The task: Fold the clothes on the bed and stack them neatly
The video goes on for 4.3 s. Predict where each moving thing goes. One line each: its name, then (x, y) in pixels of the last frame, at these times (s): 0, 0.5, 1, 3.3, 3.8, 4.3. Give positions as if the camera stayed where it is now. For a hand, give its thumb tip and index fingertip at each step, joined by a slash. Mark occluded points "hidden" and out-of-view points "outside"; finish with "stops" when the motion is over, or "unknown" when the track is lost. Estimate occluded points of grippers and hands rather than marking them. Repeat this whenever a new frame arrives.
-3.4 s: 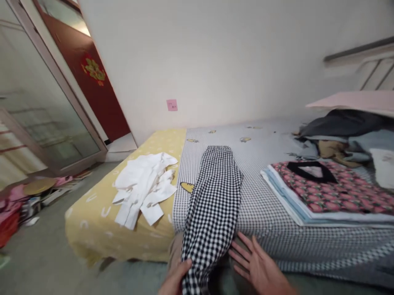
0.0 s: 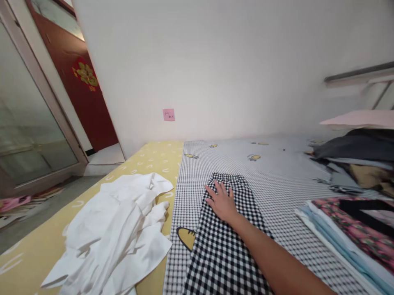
black-and-white checkered pants: (225, 246) (225, 246) (225, 246) (226, 260) (220, 256) (219, 254)
right hand: (209, 197)/(209, 187) (216, 186)/(218, 181) (268, 258)/(257, 239) outside outside/(225, 283) (261, 294)/(259, 266)

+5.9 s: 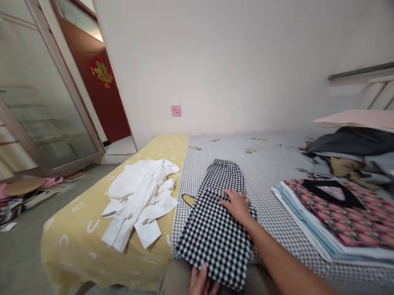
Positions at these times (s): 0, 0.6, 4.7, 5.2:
black-and-white checkered pants: (219, 221) (222, 218) outside (194, 284)
left hand: (201, 262)/(197, 255) (211, 259)/(211, 271) outside outside
right hand: (221, 202)/(221, 195) (276, 279)/(262, 269) outside (225, 240)/(226, 231)

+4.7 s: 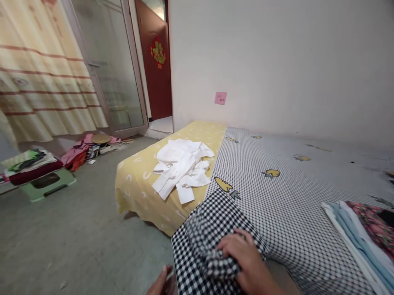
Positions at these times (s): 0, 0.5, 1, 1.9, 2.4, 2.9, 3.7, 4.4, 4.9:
black-and-white checkered pants: (212, 242) (216, 241) (249, 225) (279, 208) (272, 201) (275, 204) stops
left hand: (160, 262)/(166, 262) (180, 251)/(182, 249) unknown
right hand: (236, 265)/(224, 259) (251, 223)/(253, 218) (282, 209)/(284, 209) (272, 223)/(267, 206) (281, 196)/(282, 188) (296, 190)/(291, 182) (284, 208)/(285, 198) (271, 190)/(268, 179) (293, 227)/(288, 212)

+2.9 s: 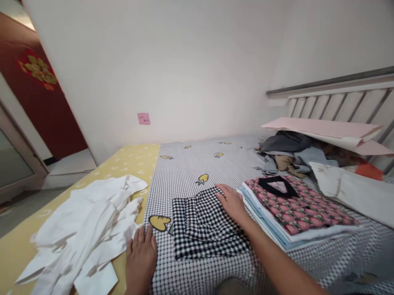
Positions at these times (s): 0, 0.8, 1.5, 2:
left hand: (150, 243)/(149, 229) (203, 220)/(200, 209) (205, 223)/(203, 212) (207, 220)/(203, 208)
right hand: (218, 198)/(214, 190) (219, 217)/(218, 205) (205, 206)/(200, 195) (230, 232)/(223, 218)

